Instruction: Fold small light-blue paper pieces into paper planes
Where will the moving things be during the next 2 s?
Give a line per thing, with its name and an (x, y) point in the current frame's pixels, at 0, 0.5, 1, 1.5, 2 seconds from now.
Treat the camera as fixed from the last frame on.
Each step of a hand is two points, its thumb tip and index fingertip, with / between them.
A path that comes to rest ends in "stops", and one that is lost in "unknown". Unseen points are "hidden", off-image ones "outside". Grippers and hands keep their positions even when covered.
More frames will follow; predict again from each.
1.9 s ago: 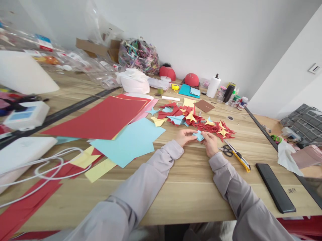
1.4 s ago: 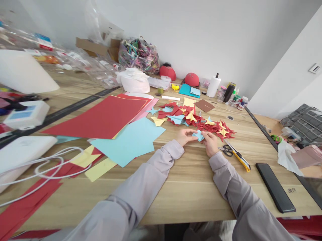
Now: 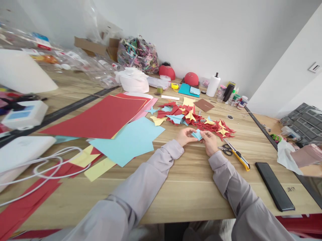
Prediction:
left hand: (199, 141)/(196, 133) (198, 139)/(195, 132) (197, 137)/(193, 133) stops
right hand: (201, 132)/(202, 134) (200, 133)/(201, 134) (198, 134)/(199, 132) (196, 137)/(199, 132) (196, 138)/(198, 131)

